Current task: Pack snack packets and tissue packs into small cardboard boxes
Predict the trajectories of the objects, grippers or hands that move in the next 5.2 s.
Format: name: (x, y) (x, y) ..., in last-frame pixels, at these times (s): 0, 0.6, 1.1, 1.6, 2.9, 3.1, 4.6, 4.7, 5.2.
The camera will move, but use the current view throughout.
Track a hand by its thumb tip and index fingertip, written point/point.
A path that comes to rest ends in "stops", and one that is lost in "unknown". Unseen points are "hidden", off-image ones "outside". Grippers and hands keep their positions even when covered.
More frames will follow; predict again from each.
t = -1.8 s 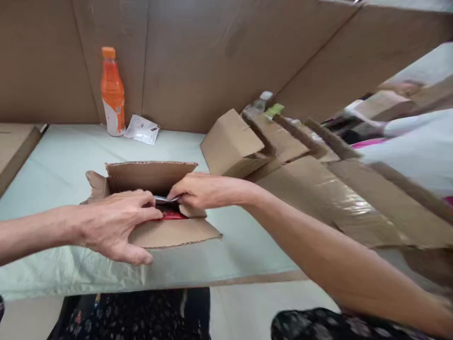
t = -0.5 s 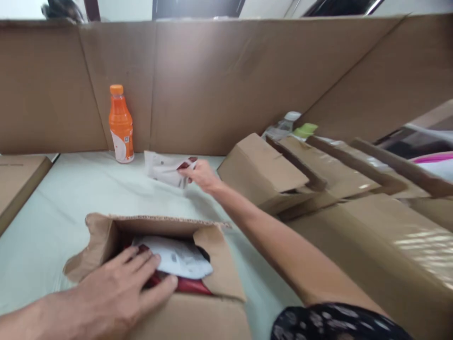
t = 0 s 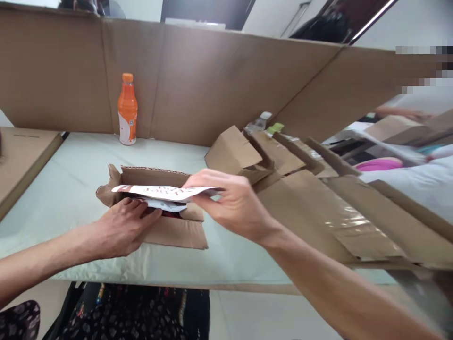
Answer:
small cardboard box with clear tape: (159, 210) (157, 202) (155, 201) (163, 198) (155, 199) (169, 199) (277, 206) stops
white snack packet with brown squares: (166, 192) (155, 196) (156, 189) (156, 189) hidden hidden hidden hidden hidden
left hand: (136, 233)/(160, 213) (134, 224)/(148, 204) (98, 199)/(101, 181) (126, 208)/(131, 197) (126, 204)/(133, 182) (141, 204)/(150, 181) (172, 197)/(175, 187) (157, 197)/(157, 187) (143, 206)/(142, 194)
right hand: (187, 189)/(180, 196) (162, 196)/(151, 197) (219, 202)/(208, 203) (192, 176)/(181, 168) (191, 214)/(191, 188) (204, 220)/(207, 196) (217, 229)/(215, 213) (187, 214)/(188, 198) (172, 195)/(175, 184)

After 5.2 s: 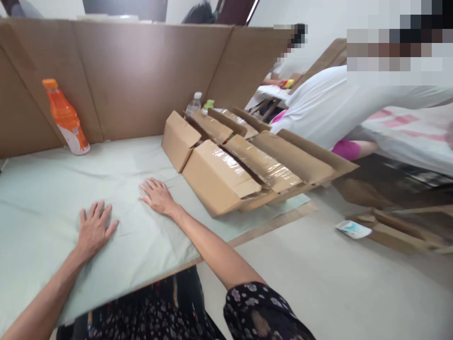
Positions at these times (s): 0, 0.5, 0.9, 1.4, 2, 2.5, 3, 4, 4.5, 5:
left hand: (114, 220)/(111, 207) (117, 222)/(115, 209) (114, 222)/(112, 211) (110, 220)/(111, 212) (110, 217)/(112, 209) (113, 214)/(111, 205) (108, 212)/(109, 207) (104, 216)/(106, 211) (115, 205)/(114, 194) (114, 205)/(113, 196)
right hand: (141, 197)/(141, 185) (146, 199)/(144, 189) (151, 199)/(151, 190) (156, 198)/(154, 191) (151, 198)/(152, 188) (154, 207)/(154, 194) (153, 209)/(153, 197) (151, 213)/(149, 202) (153, 218)/(149, 206) (153, 217)/(150, 205)

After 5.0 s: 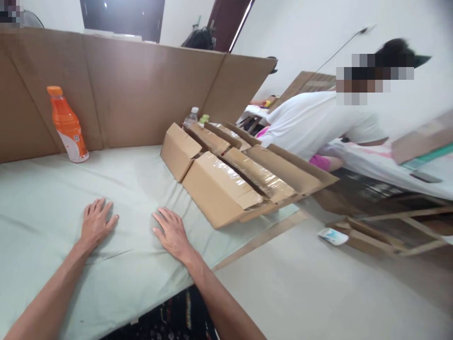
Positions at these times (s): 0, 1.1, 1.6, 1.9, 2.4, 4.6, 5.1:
small cardboard box with clear tape: (219, 191) (219, 191) (219, 191) (219, 191) (219, 191) (209, 190) (214, 193)
small plain cardboard box: (179, 151) (179, 151) (175, 153) (152, 164) (134, 239) hidden hidden
left hand: (113, 215)/(112, 205) (111, 215)/(110, 206) (111, 215)/(111, 207) (106, 208)/(91, 188) (88, 305)/(57, 241) unknown
right hand: (155, 228)/(151, 215) (163, 209)/(158, 200) (172, 144)/(176, 138) (157, 161)/(154, 163) (139, 244)/(123, 230) (204, 183)/(202, 174) (209, 183)/(203, 176)

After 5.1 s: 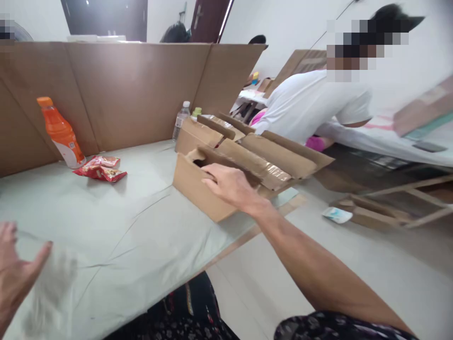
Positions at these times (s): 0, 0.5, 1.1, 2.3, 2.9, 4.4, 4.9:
small cardboard box with clear tape: (211, 186) (179, 249) (178, 261) (171, 248) (170, 251) outside hidden
long taped cardboard box: (255, 165) (255, 165) (255, 165) (255, 165) (255, 165) (255, 165) (241, 170)
white snack packet with brown squares: hidden (166, 239) (157, 246) (152, 132) (125, 174) stops
white snack packet with brown squares: hidden (180, 247) (160, 254) (135, 107) (129, 189) stops
red snack packet: hidden (169, 267) (169, 267) (169, 267) (174, 260) (136, 159) (136, 159)
left hand: (63, 238)/(28, 214) (145, 307)/(116, 237) (151, 304)/(118, 241) (146, 295)/(118, 242) (147, 298)/(120, 240) outside unknown
right hand: (205, 178)/(198, 172) (193, 243)/(185, 246) (175, 248)/(179, 251) (154, 146)/(154, 147) (187, 254)/(183, 257) unknown

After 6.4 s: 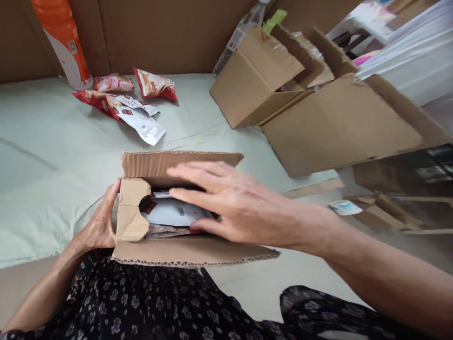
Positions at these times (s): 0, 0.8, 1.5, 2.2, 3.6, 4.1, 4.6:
long taped cardboard box: (180, 212) (184, 215) (189, 216) (147, 198) outside stops
small taped cardboard box of clear-wrapped snacks: (255, 80) (255, 80) (255, 80) (255, 80) (255, 80) (256, 67) (244, 78)
bunch of white and orange snack packets: (173, 213) (160, 204) (204, 170) (148, 129) (153, 125) stops
left hand: (135, 237)/(117, 180) (135, 239)/(117, 179) (138, 239)/(122, 178) (110, 239)/(82, 189) (37, 143)/(12, 131) (110, 176)/(108, 164) (124, 176)/(121, 163)
right hand: (191, 215)/(167, 194) (169, 207)/(166, 204) (227, 147)/(220, 155) (173, 116)/(168, 120) (177, 141)/(172, 138) (255, 74)/(271, 44) (256, 75)/(257, 69)

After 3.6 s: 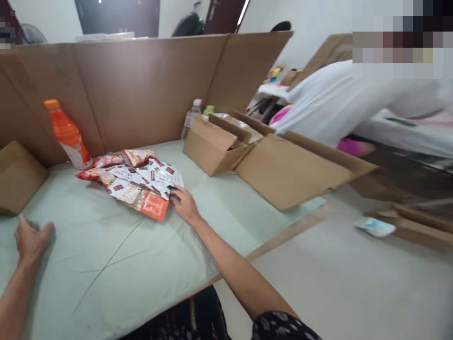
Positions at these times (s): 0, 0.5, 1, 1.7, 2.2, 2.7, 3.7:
small taped cardboard box of clear-wrapped snacks: (214, 146) (216, 143) (212, 147) (233, 229) (156, 299) (157, 268) (160, 274)
left hand: (51, 218)/(31, 211) (114, 243)/(112, 229) (128, 240)/(124, 226) (141, 263)/(131, 236) unknown
right hand: (172, 198)/(167, 195) (215, 149)/(217, 132) (217, 146)/(217, 141) (273, 229)/(268, 226) (217, 333)/(208, 328) (173, 267)/(156, 256) (157, 272)/(150, 267)

